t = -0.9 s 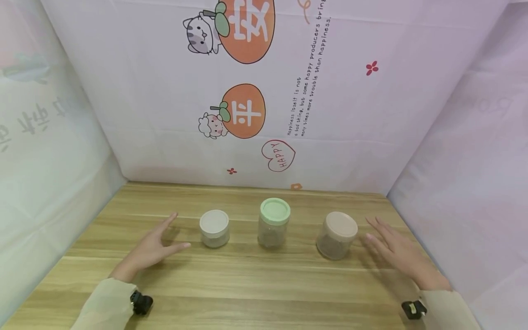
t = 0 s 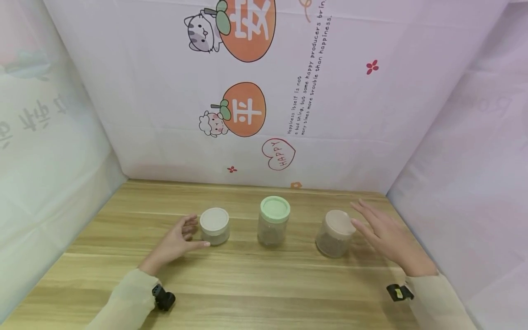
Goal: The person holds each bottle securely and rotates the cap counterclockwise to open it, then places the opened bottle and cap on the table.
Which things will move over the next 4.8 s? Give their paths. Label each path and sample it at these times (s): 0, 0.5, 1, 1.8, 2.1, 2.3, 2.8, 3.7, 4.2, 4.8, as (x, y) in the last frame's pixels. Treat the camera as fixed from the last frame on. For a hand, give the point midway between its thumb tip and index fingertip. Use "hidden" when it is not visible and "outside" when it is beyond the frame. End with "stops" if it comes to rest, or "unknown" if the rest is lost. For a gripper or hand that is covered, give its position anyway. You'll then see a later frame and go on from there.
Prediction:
left hand: (207, 229) (215, 229) (218, 227) stops
right hand: (358, 213) (341, 206) (322, 202) (278, 198) (263, 198) (250, 201) (220, 219) (213, 218) stops

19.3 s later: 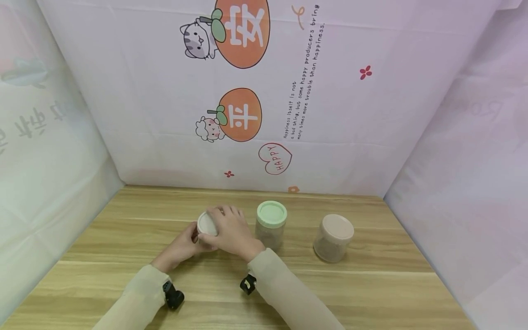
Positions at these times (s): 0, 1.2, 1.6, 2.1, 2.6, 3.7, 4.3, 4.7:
white jar lid: (211, 224) (212, 236) (214, 239) (215, 252) (211, 266) (206, 276) stops
right hand: (207, 222) (209, 236) (212, 237) (215, 251) (215, 264) (212, 273) stops

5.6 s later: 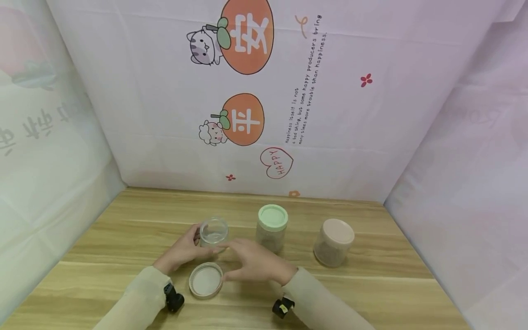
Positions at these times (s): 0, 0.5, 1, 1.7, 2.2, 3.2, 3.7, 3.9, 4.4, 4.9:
left hand: (217, 237) (213, 233) (214, 221) (242, 216) (263, 223) (274, 224) stops
right hand: (224, 261) (233, 245) (242, 234) (263, 221) (274, 217) stops

